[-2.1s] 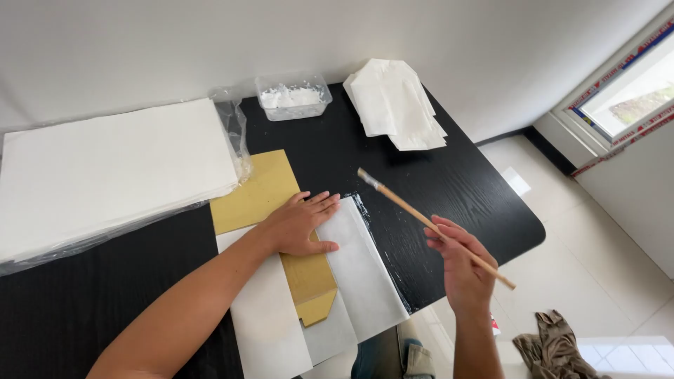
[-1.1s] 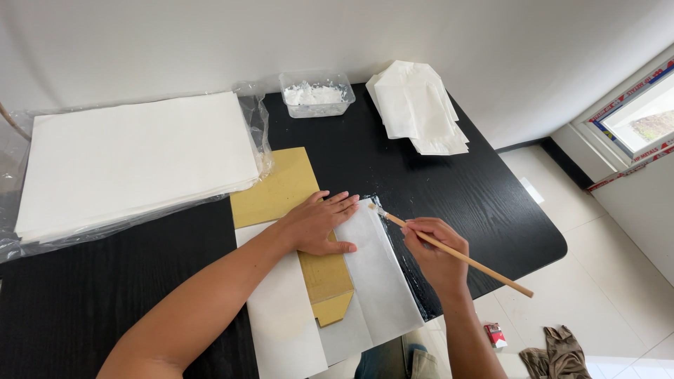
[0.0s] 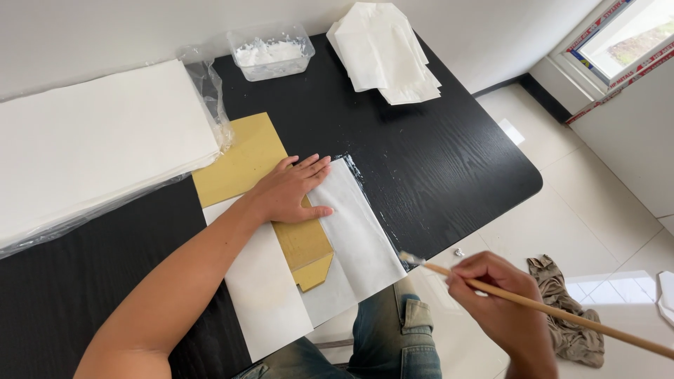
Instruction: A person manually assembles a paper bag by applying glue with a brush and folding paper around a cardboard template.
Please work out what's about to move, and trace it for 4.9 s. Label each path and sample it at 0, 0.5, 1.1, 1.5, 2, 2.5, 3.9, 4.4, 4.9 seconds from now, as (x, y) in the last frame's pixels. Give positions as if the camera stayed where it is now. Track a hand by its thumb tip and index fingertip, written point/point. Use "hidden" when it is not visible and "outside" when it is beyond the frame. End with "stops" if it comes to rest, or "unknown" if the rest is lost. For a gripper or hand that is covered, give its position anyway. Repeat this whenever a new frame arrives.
wooden glue brush: (535, 305) (428, 200) (429, 217) (489, 279) (546, 309) (427, 200) (405, 180) (448, 227) (520, 304)
right hand: (446, 284)/(458, 284) (383, 178)/(392, 180) (384, 204)/(391, 206) (425, 267)/(428, 270) (475, 299)/(486, 300) (387, 189)/(399, 187) (365, 176)/(373, 173) (395, 230)/(400, 227) (435, 298)/(449, 295)

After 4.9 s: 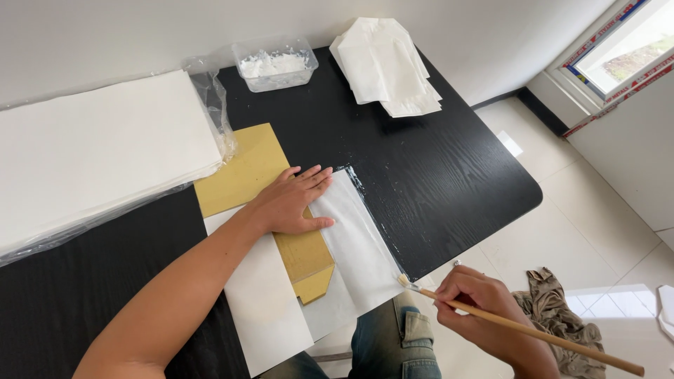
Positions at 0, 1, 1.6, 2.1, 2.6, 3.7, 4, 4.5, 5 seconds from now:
wooden glue brush: (519, 327) (419, 218) (506, 319) (538, 271) (362, 50) (350, 70) stops
left hand: (331, 222)/(329, 178) (333, 222)/(329, 182) (331, 221)/(329, 179) (334, 214)/(326, 174) (335, 213)/(332, 181) (300, 154)/(303, 152) (300, 153)/(301, 157) (305, 189)/(314, 154) (308, 189)/(313, 152)
right hand: (433, 316)/(447, 313) (368, 200)/(375, 197) (425, 302)/(432, 301) (460, 282)/(458, 271) (323, 48)/(329, 53) (309, 199)/(313, 175) (314, 188)/(325, 180) (370, 125)/(333, 157) (387, 181)/(334, 187)

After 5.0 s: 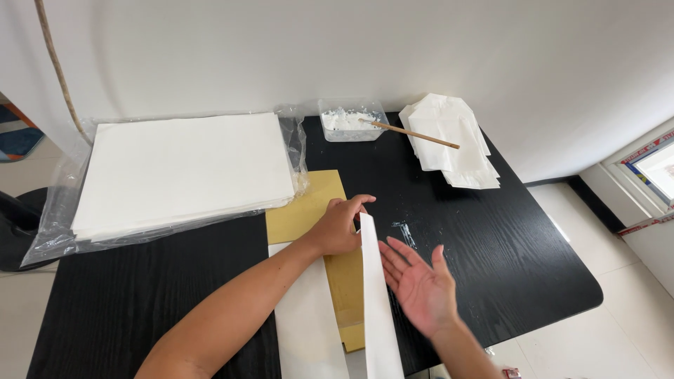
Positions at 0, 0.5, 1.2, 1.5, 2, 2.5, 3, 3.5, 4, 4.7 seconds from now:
white paper sheet (bag): (345, 305) (336, 309) (336, 308) (351, 311) (352, 310) (348, 308) (351, 316) (329, 321) (328, 319) (324, 327)
left hand: (361, 236)/(372, 203) (360, 235)/(332, 170) (375, 207)/(353, 201) (373, 199)/(375, 219) (295, 342)/(275, 279) (305, 362)/(293, 286) (310, 373)/(293, 277) (313, 376)/(313, 278) outside/(296, 276) outside/(292, 281)
right hand: (443, 244)/(388, 239) (387, 288)/(402, 260) (386, 378)/(402, 315) (452, 362)/(418, 313) (474, 319)/(416, 297) (467, 305)/(419, 299) (465, 318)/(410, 299) (392, 313)/(349, 308) (329, 261)/(324, 231) (325, 276)/(329, 242)

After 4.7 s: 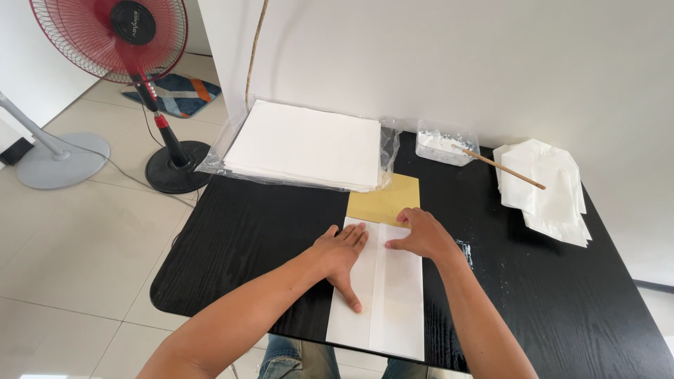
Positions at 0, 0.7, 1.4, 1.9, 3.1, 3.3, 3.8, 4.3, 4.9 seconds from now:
white paper sheet (bag): (379, 284) (379, 286) (379, 285) (379, 286) (399, 283) (401, 283) (381, 281) (381, 280) (386, 280)
left hand: (364, 317)/(366, 236) (362, 318)/(369, 234) (361, 318)/(371, 233) (351, 316)/(367, 236) (365, 314)/(372, 234) (375, 304)/(379, 238) (375, 307)/(380, 235) (376, 305)/(372, 228) (367, 305)/(368, 224)
right hand: (390, 247)/(400, 224) (392, 240)/(399, 225) (400, 232)/(399, 230) (400, 231)/(402, 229) (445, 225)/(438, 219) (461, 240)/(445, 232) (416, 237)/(396, 229) (389, 254)/(380, 239) (384, 329)/(378, 298)

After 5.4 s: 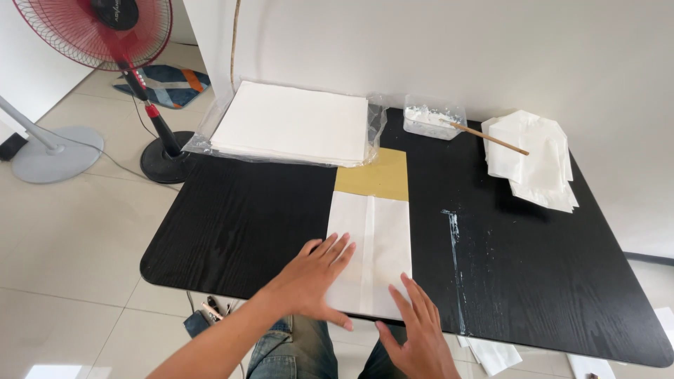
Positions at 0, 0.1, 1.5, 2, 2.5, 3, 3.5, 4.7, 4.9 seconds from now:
left hand: (350, 332)/(350, 246) (351, 322)/(347, 253) (352, 265)/(360, 245) (353, 251)/(360, 238) (353, 250)/(357, 228) (359, 266)/(363, 261) (361, 276)/(378, 271) (363, 279)/(367, 244) (363, 285)/(366, 239)
right hand: (379, 330)/(390, 291) (379, 328)/(388, 291) (389, 264)/(389, 252) (382, 249)/(385, 246) (387, 237)/(393, 229) (395, 279)/(393, 255) (403, 269)/(404, 241) (380, 298)/(386, 246) (376, 306)/(385, 244)

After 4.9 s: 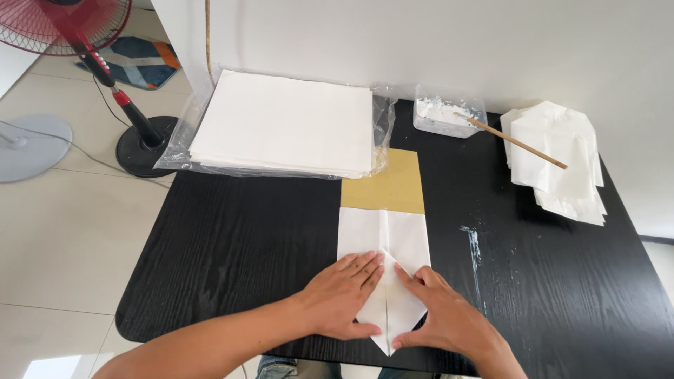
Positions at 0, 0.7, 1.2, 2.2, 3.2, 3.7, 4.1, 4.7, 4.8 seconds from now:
white paper sheet (bag): (385, 273) (388, 281) (389, 288) (384, 276) (385, 279) stops
left hand: (376, 328)/(377, 267) (383, 351)/(380, 268) (388, 368)/(376, 280) (367, 287)/(356, 239) (367, 281)/(370, 279) (381, 296)/(375, 271) (373, 295)/(373, 295) (375, 298)/(375, 295) (375, 301)/(374, 300)
right hand: (391, 350)/(398, 269) (395, 372)/(394, 260) (404, 362)/(409, 277) (402, 281)/(407, 272) (402, 288)/(400, 280) (392, 289)/(400, 280) (402, 299)/(398, 291) (400, 302)/(398, 295) (401, 304)/(399, 298)

